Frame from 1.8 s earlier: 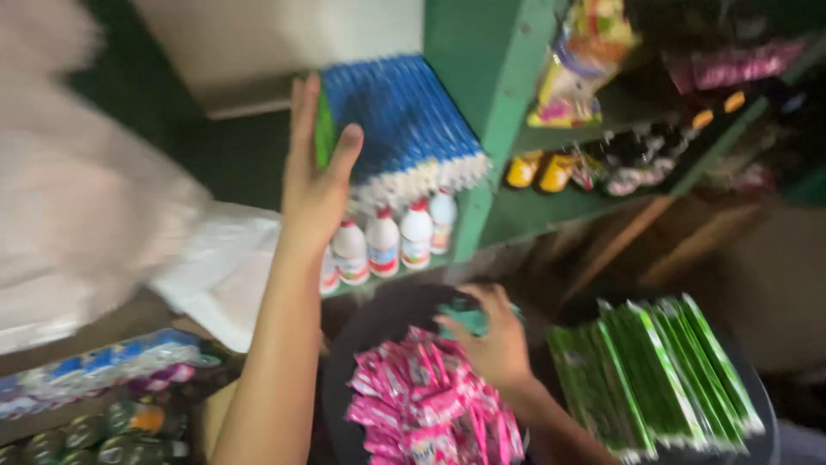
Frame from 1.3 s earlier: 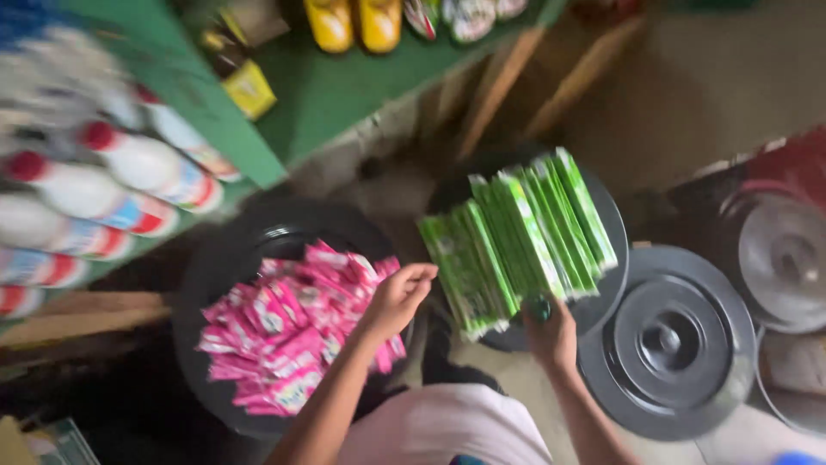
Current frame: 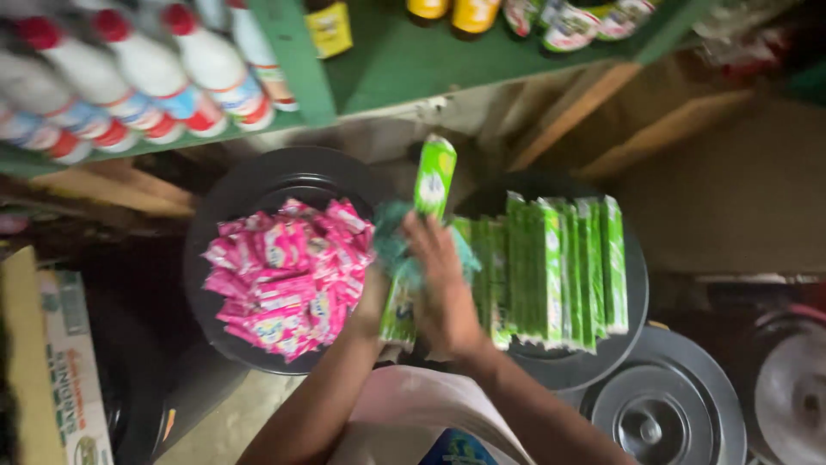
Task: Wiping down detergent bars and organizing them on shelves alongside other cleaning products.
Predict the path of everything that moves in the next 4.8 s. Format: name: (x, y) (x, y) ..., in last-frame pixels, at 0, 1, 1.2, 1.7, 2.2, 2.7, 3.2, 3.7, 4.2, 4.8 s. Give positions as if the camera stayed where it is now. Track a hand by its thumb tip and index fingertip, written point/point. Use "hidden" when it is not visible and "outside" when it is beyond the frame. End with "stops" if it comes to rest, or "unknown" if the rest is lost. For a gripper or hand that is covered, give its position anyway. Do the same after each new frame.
teal cleaning cloth: (403, 243) (186, 138) (151, 192) (196, 137) (211, 173) (260, 191) (315, 314) (297, 330) (134, 307) outside
long green Surf detergent bar: (418, 240) (234, 226) (220, 203) (257, 226) (279, 220) (260, 237) (255, 248) (199, 231) outside outside
left hand: (386, 243)/(416, 245) (194, 212)/(241, 198) (198, 201)/(226, 176) (213, 201)/(257, 180) (253, 220)/(269, 211) (237, 217)/(248, 182) (243, 219)/(248, 220) (177, 220)/(168, 195) outside outside
right hand: (419, 299)/(417, 229) (199, 187)/(194, 110) (178, 235)/(172, 169) (204, 186)/(214, 121) (221, 206)/(213, 152) (268, 203)/(278, 189) (279, 301)/(292, 254) (284, 318)/(278, 277) (132, 284)/(116, 229) outside

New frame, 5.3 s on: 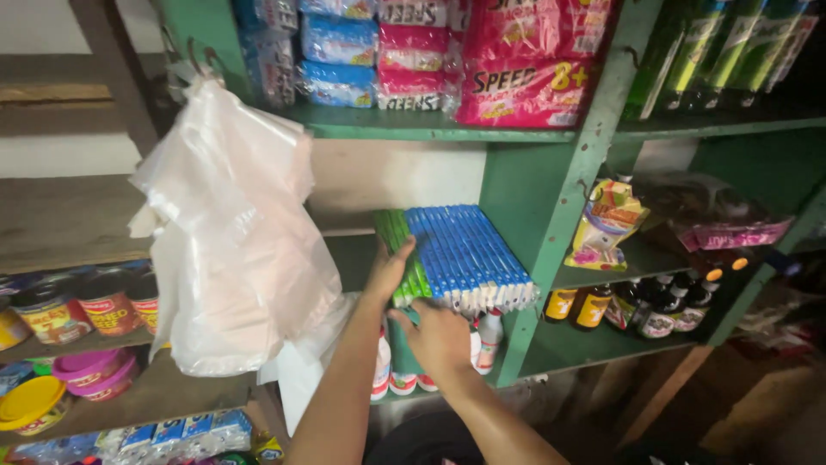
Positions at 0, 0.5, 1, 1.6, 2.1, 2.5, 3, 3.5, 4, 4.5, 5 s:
teal cleaning cloth: (404, 346) (418, 370) outside outside outside (702, 459) (582, 424) outside outside outside outside
long green Surf detergent bar: outside outside outside outside outside outside outside (529, 452) (530, 396) (547, 408) (545, 398)
left hand: (413, 238)/(394, 225) (401, 231)/(379, 232) (502, 415)/(500, 393) outside outside outside outside outside (507, 411)/(521, 404) (531, 412)/(541, 387) (508, 407)/(529, 386)
right hand: (393, 316)/(415, 316) (409, 347)/(427, 342) outside outside outside outside (611, 458)/(602, 438) outside/(538, 458) outside outside outside

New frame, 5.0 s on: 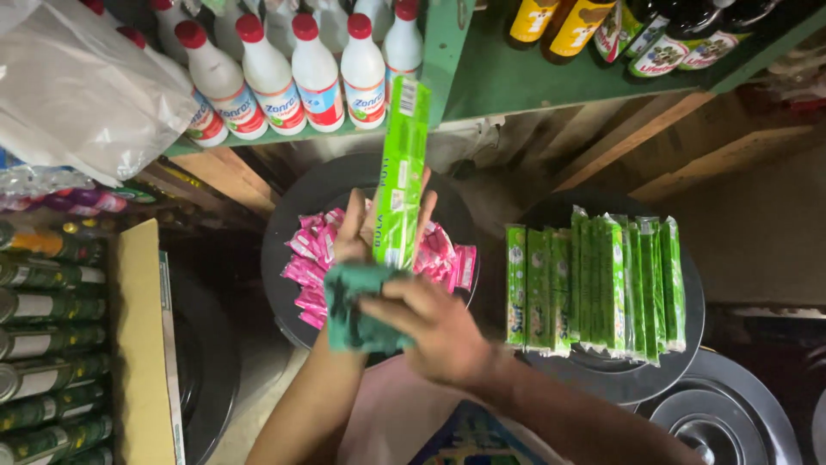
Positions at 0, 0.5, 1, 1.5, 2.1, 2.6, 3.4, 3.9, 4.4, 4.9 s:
teal cleaning cloth: (364, 307) (410, 169) (496, 145) (401, 323) (213, 265) (150, 123) (173, 75) (484, 329) (538, 372) (570, 376)
long green Surf detergent bar: (401, 187) (416, 246) (407, 263) (330, 212) (37, 54) outside outside outside hidden hidden
long green Surf detergent bar: (516, 285) (516, 285) (516, 285) (516, 285) (516, 285) (516, 285) (516, 285) (516, 285) (516, 285) (490, 291)
left hand: (355, 194)/(399, 170) (429, 293)/(419, 222) (428, 292)/(419, 221) (333, 223)/(317, 167) (127, 87)/(81, 15) outside outside (247, 209)/(237, 166) (484, 321)/(479, 301) (490, 322)/(465, 296)
right hand: (406, 319)/(365, 293) (429, 208)/(411, 166) (499, 147)/(500, 145) (373, 339)/(380, 308) (181, 251)/(198, 180) (141, 112)/outside (175, 74)/outside (505, 305)/(482, 311) (540, 363)/(546, 354) (572, 365)/(565, 368)

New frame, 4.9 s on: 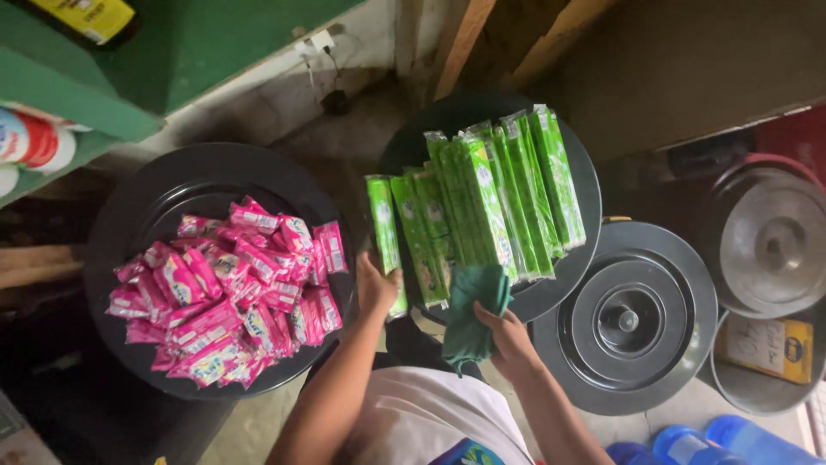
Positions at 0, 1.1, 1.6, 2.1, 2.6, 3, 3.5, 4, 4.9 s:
teal cleaning cloth: (475, 313) (240, 233) (163, 258) (217, 320) (151, 243) (146, 278) (196, 136) (258, 338) outside
long green Surf detergent bar: (386, 245) (226, 248) (173, 252) (110, 251) (186, 252) (105, 287) (103, 346) (13, 318) outside
left hand: (402, 274)/(370, 255) (250, 269)/(278, 240) (189, 255)/(242, 257) (136, 259)/(161, 215) (173, 275)/(180, 234) (69, 299)/(147, 238) (192, 381)/(170, 261) (121, 343)/(7, 310) outside
right hand: (472, 303)/(471, 305) (281, 252)/(243, 233) (224, 275)/(153, 256) (245, 343)/(206, 328) (209, 277)/(135, 260) (210, 310)/(155, 291) (238, 163)/(191, 134) (230, 348)/(234, 311) outside

